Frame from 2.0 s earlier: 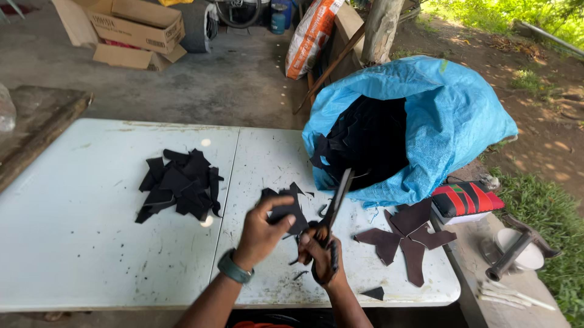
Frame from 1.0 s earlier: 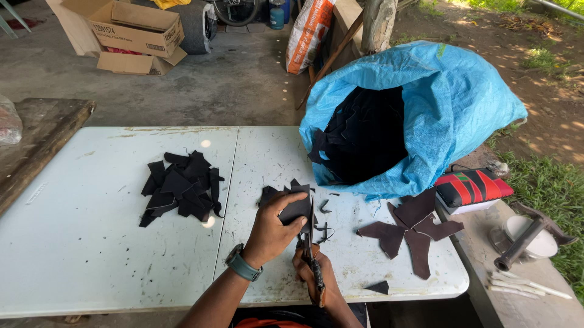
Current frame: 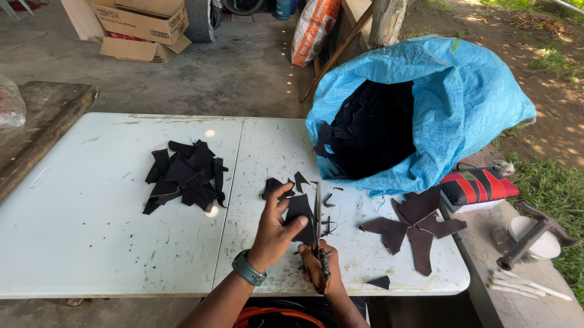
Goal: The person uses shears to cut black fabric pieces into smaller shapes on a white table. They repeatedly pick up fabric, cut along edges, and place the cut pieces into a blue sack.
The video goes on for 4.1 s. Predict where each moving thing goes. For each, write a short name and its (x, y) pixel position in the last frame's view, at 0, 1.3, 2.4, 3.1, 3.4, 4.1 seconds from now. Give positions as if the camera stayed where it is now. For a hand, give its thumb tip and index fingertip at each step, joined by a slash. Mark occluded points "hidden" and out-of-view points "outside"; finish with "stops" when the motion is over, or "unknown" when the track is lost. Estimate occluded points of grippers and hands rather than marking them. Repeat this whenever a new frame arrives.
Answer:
large metal shears: (318, 237) (328, 236) (343, 223) (348, 216) (338, 215) (351, 193)
triangular black fabric piece: (274, 189) (275, 193) (298, 228) (307, 223) (310, 208) (302, 213)
left hand: (306, 218)/(291, 182) (272, 199)/(262, 192) (295, 210)/(290, 207) (297, 229)/(301, 207) (301, 215)/(296, 203) (308, 244)/(312, 228)
right hand: (302, 246)/(305, 256) (310, 246)/(312, 253) (310, 232)/(314, 228) (316, 228)/(318, 224) (296, 228)/(304, 225) (315, 212)/(324, 202)

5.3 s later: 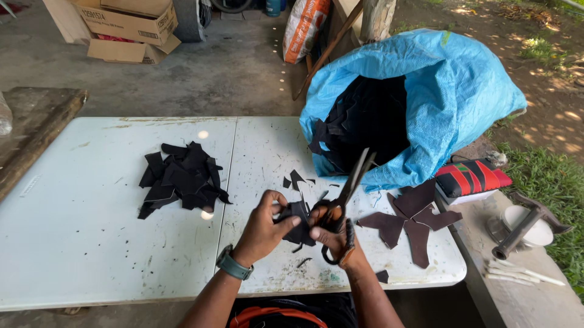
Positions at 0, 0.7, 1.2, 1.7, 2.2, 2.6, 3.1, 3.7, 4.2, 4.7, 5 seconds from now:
large metal shears: (341, 204) (317, 226) (304, 242) (306, 242) (307, 238) (305, 239) (312, 239) (368, 231) (415, 234) (436, 243) (425, 246)
triangular black fabric piece: (298, 223) (285, 194) (283, 186) (285, 189) (290, 198) (289, 199) (297, 214) (192, 163) (205, 174) stops
bunch of thin black fabric trimmings: (313, 215) (313, 215) (313, 215) (313, 215) (313, 215) (313, 215) (313, 215) (313, 215) (314, 206) (332, 247) hidden
left hand: (299, 222)/(287, 209) (288, 208)/(290, 169) (288, 200)/(289, 156) (290, 201)/(293, 158) (294, 212)/(299, 170) (293, 205)/(295, 176) (302, 218)/(304, 188) (213, 172)/(185, 145) (320, 186)/(313, 168) (338, 260)/(339, 243) (374, 316)/(378, 286)
right hand: (308, 232)/(315, 221) (299, 239)/(301, 248) (293, 262)/(292, 255) (294, 257)/(300, 266) (294, 250)/(298, 257) (293, 253)/(296, 259) (298, 252)/(300, 260) (350, 239)/(350, 252) (398, 246)/(394, 251) (418, 254)/(413, 257) (404, 256)/(401, 263)

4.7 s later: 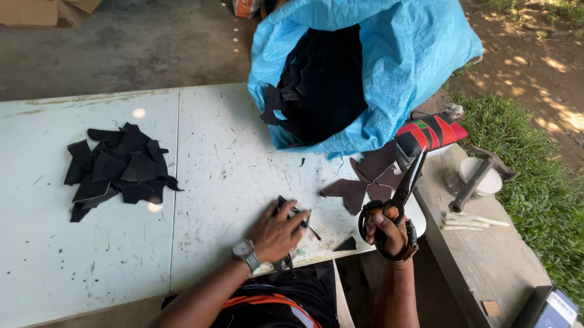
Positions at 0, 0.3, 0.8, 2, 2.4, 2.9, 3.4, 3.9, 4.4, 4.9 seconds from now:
large metal shears: (397, 204) (387, 208) (343, 193) (332, 196) (331, 201) (337, 190) (342, 179) (323, 191) (313, 180) (283, 206)
long branched black fabric piece: hidden hidden hidden (273, 133) (283, 127) (282, 131) (266, 130) (262, 162) (269, 174) (252, 134)
left hand: (304, 232)/(305, 214) (342, 282)/(345, 252) (299, 105)/(320, 75) (222, 203)/(220, 188) (283, 145)/(276, 115) (270, 150)/(271, 149) (262, 151)/(268, 143) (248, 148)/(256, 144) (243, 178)/(244, 152) (256, 159)/(251, 132)
right hand: (381, 217)/(377, 220) (368, 221)/(366, 227) (323, 204)/(324, 212) (316, 208)/(314, 218) (311, 201)/(309, 211) unknown

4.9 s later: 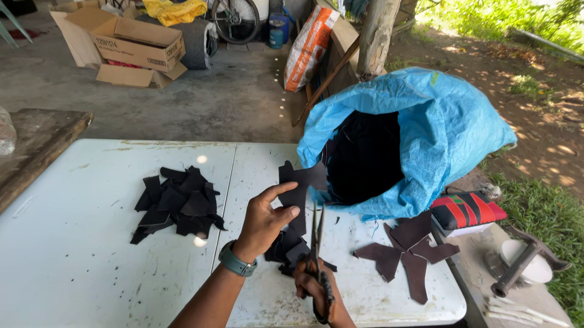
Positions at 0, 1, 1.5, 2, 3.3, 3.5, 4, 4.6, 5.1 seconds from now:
large metal shears: (315, 258) (310, 264) (313, 268) (318, 264) (351, 255) (346, 261) (334, 265) (317, 269) (309, 270)
long branched black fabric piece: (298, 190) (300, 207) (304, 227) (310, 236) hidden hidden hidden hidden hidden
small notched black fabric piece: hidden hidden hidden (320, 222) (320, 222) (312, 229) (296, 215) (287, 239) (284, 223)
left hand: (298, 211)/(296, 187) (305, 229)/(305, 199) (308, 236)/(309, 210) (314, 248)/(316, 223) (257, 217)/(250, 203) (314, 233)/(310, 222) (297, 214)/(287, 203) (294, 242)/(291, 231) (288, 227)/(285, 219)
right hand: (302, 274)/(302, 272) (293, 275)/(300, 284) (296, 277)/(301, 285) (298, 272)/(300, 280) (336, 260)/(335, 274) (329, 266)/(329, 280) (320, 272)/(319, 282) (303, 278)/(306, 287) (296, 283)/(295, 287)

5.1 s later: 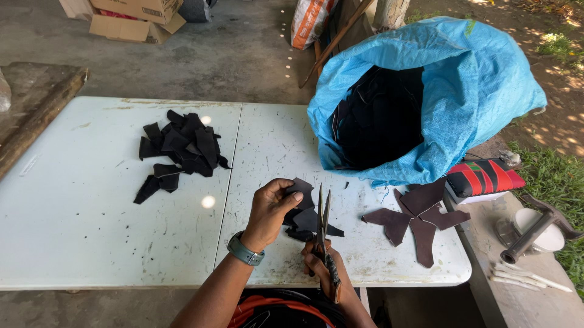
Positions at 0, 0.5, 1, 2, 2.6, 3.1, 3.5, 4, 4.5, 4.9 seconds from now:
large metal shears: (320, 241) (317, 242) (317, 240) (351, 239) (358, 240) (351, 236) (317, 234) (309, 234) stops
small notched black fabric piece: (300, 192) (307, 194) (308, 195) (223, 152) hidden hidden hidden hidden hidden hidden
long tapered black fabric piece: (313, 223) (313, 223) (313, 223) (313, 223) (315, 203) (297, 197) (298, 179) (303, 182) (304, 182) (306, 192)
left hand: (300, 196)/(297, 189) (309, 205)/(307, 189) (312, 207)/(310, 186) (235, 159)/(224, 141) (308, 210)/(300, 202) (292, 210)/(283, 190) (302, 193)/(300, 168) (307, 195)/(304, 168) (308, 198)/(305, 171) (311, 205)/(308, 176)
right hand: (307, 253)/(305, 255) (302, 253)/(304, 255) (304, 252)/(306, 254) (331, 246)/(333, 256) (340, 240)/(338, 251) (331, 242)/(333, 250) (303, 248)/(303, 245) (298, 247)/(299, 248) (298, 247)/(302, 256) (298, 247)/(302, 256)

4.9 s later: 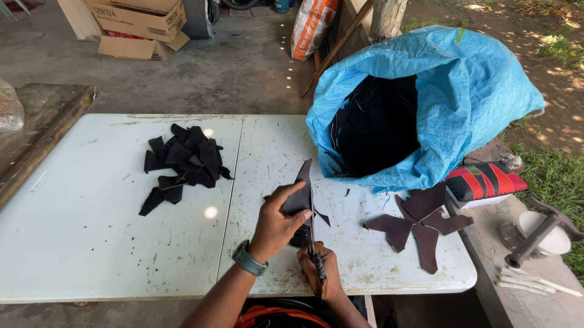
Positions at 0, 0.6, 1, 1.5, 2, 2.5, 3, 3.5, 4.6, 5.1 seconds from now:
large metal shears: (312, 241) (315, 244) (315, 243) (321, 243) (326, 243) (324, 247) (324, 242) (329, 242) (355, 235) (338, 217)
long tapered black fabric piece: (299, 195) (303, 208) (303, 209) (307, 218) (311, 223) (309, 222) (311, 224) (305, 226) (196, 175) (196, 175)
jagged oblong black fabric piece: hidden hidden hidden hidden hidden hidden hidden hidden (295, 182) (300, 203)
left hand: (309, 209)/(305, 181) (304, 213)/(308, 183) (306, 214)/(307, 183) (312, 227)/(315, 195) (316, 231)/(318, 195) (313, 217)/(315, 195) (313, 220)/(317, 198) (308, 218)/(309, 194) (290, 183)/(281, 182) (298, 200)/(290, 200)
right hand: (299, 252)/(303, 262) (302, 256)/(303, 259) (300, 255)/(304, 262) (304, 251)/(307, 262) (308, 254)/(312, 255) (306, 254)/(307, 259) (307, 254)/(311, 261) (314, 248)/(317, 257) (337, 240)/(336, 250) (305, 230)/(309, 224)

